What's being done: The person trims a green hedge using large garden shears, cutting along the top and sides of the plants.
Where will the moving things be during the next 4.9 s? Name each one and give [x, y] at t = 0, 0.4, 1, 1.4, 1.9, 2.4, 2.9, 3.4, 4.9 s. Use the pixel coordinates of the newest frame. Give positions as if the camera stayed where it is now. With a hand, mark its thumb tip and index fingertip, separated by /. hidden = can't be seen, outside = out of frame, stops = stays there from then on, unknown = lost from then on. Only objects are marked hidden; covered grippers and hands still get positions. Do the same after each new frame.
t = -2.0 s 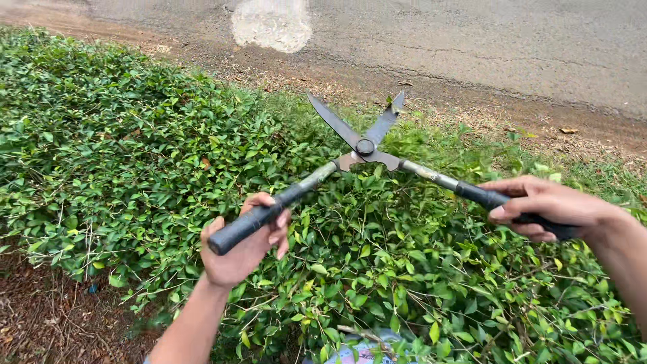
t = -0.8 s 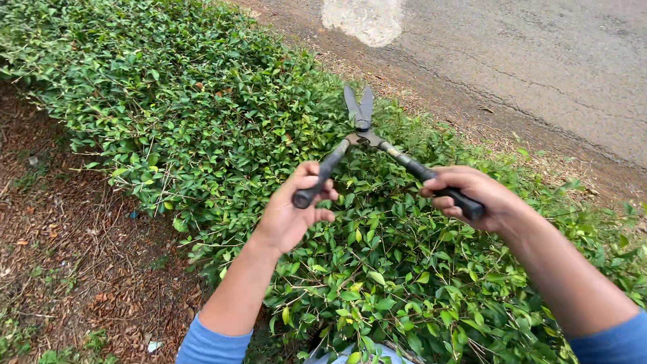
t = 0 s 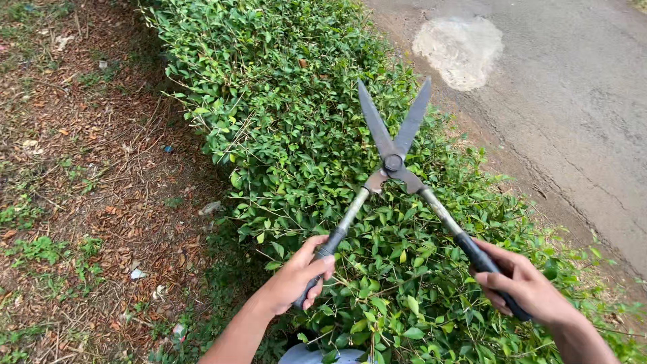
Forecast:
black-handled hedge shears: [393, 168] [354, 142] [290, 222] [306, 306] [280, 308] [288, 310] [270, 304] [264, 270] [320, 350]
left hand: [332, 261]/[335, 239] [340, 224]/[335, 211] [325, 306]/[321, 291] outside outside outside outside [260, 328]/[265, 344] outside
right hand: [477, 280]/[465, 237] [400, 223]/[399, 201] [354, 289]/[346, 253] outside/[399, 331] outside outside outside [281, 346]/[286, 349] outside

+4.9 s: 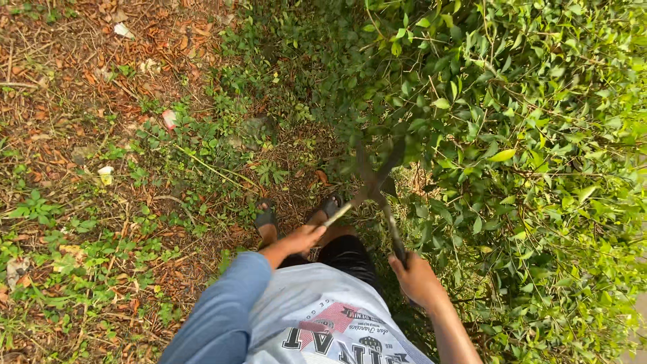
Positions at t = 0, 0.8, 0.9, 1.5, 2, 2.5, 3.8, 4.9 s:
black-handled hedge shears: [371, 191] [358, 205] [370, 172] [367, 176] [364, 258] [374, 244] [368, 262] [362, 296]
left hand: [326, 228]/[321, 238] [303, 242]/[284, 234] [340, 240]/[327, 231] [284, 251]/[293, 227] [298, 256]/[285, 235] [316, 263]/[299, 261] [309, 259]/[300, 254] [323, 269]/[317, 254]
right hand: [389, 261]/[395, 262] [391, 289]/[394, 294] [365, 259]/[366, 259] [375, 278]/[373, 262] [360, 309]/[368, 325] [366, 296]/[366, 286] [347, 349]/[348, 359] [348, 359]/[343, 363]

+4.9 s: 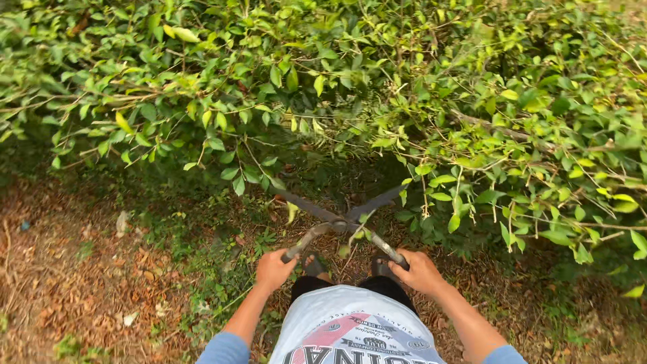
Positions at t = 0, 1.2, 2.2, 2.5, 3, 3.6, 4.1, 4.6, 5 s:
black-handled hedge shears: [341, 224] [333, 261] [393, 103] [344, 48] [324, 100] [354, 66] [377, 20] [382, 18] outside
left hand: [297, 256]/[290, 254] [331, 319]/[324, 336] [365, 216]/[370, 198] [384, 146]/[374, 133] [299, 226]/[311, 195] [324, 225]/[331, 179] [401, 115]/[387, 99] [351, 137]/[360, 112] [332, 78]/[328, 66]
right hand: [390, 262]/[395, 266] [443, 284]/[453, 273] [476, 149]/[487, 155] [411, 120]/[415, 122] [455, 117]/[454, 125] [485, 72]/[479, 79] [456, 55]/[457, 59] [479, 12]/[478, 13] [396, 18]/[396, 14]

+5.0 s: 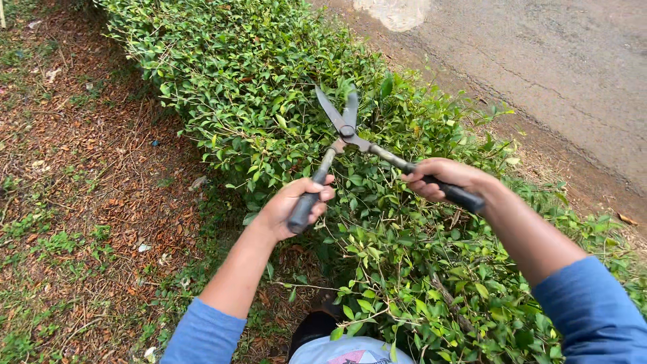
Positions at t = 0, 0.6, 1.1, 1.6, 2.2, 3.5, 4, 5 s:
black-handled hedge shears: [348, 135] [413, 159] [441, 152] [460, 167] [444, 152] [478, 169] [455, 122] [457, 114]
left hand: [322, 187]/[334, 179] [310, 196]/[342, 193] [421, 202]/[427, 193] [357, 179]/[390, 184] [404, 192]/[416, 187] [385, 181]/[386, 185] [440, 150]/[438, 151] [485, 188]/[478, 175]
right hand: [409, 180]/[411, 178] [507, 227]/[497, 229] [461, 209]/[460, 209] [549, 229]/[554, 232] [484, 219]/[479, 216] [577, 260]/[563, 255] [481, 175]/[478, 179] [507, 184]/[497, 172]

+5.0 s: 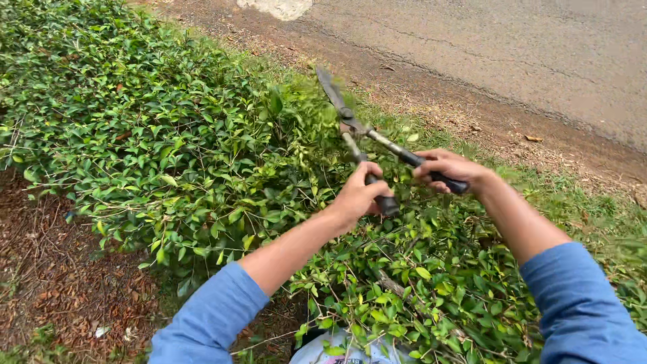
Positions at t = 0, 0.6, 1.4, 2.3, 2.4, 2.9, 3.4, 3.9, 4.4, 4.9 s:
black-handled hedge shears: [349, 119] [365, 126] [343, 116] [282, 97] [263, 87] [257, 83] [221, 72] [243, 74] [296, 119] [299, 129]
left hand: [393, 191]/[385, 176] [372, 148]/[361, 147] [336, 170]/[338, 161] [291, 131]/[291, 132] [294, 122]/[291, 125] [219, 110]/[230, 115] [225, 117]/[230, 116] [206, 135]/[227, 126] [279, 158]/[290, 153] [216, 253]/[254, 215]
right hand: [415, 173]/[407, 158] [451, 157]/[436, 156] [437, 128]/[430, 131] [361, 111]/[348, 116] [329, 113]/[320, 116] [346, 94]/[333, 99] [281, 101]/[280, 98] [327, 97]/[321, 94] [382, 139]/[367, 139] [414, 200]/[396, 173]

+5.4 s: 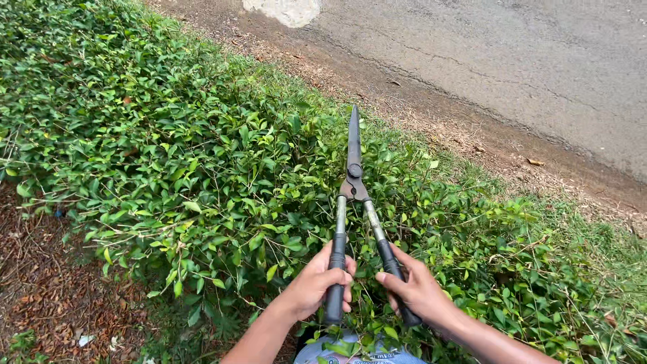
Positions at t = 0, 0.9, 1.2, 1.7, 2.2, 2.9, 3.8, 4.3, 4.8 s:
black-handled hedge shears: [354, 179] [425, 262] [471, 351] [424, 333] outside outside outside outside outside
left hand: [350, 278]/[351, 253] [385, 353]/[386, 326] outside outside outside outside outside outside outside
right hand: [380, 278]/[388, 242] outside/[449, 329] outside outside outside outside outside outside outside

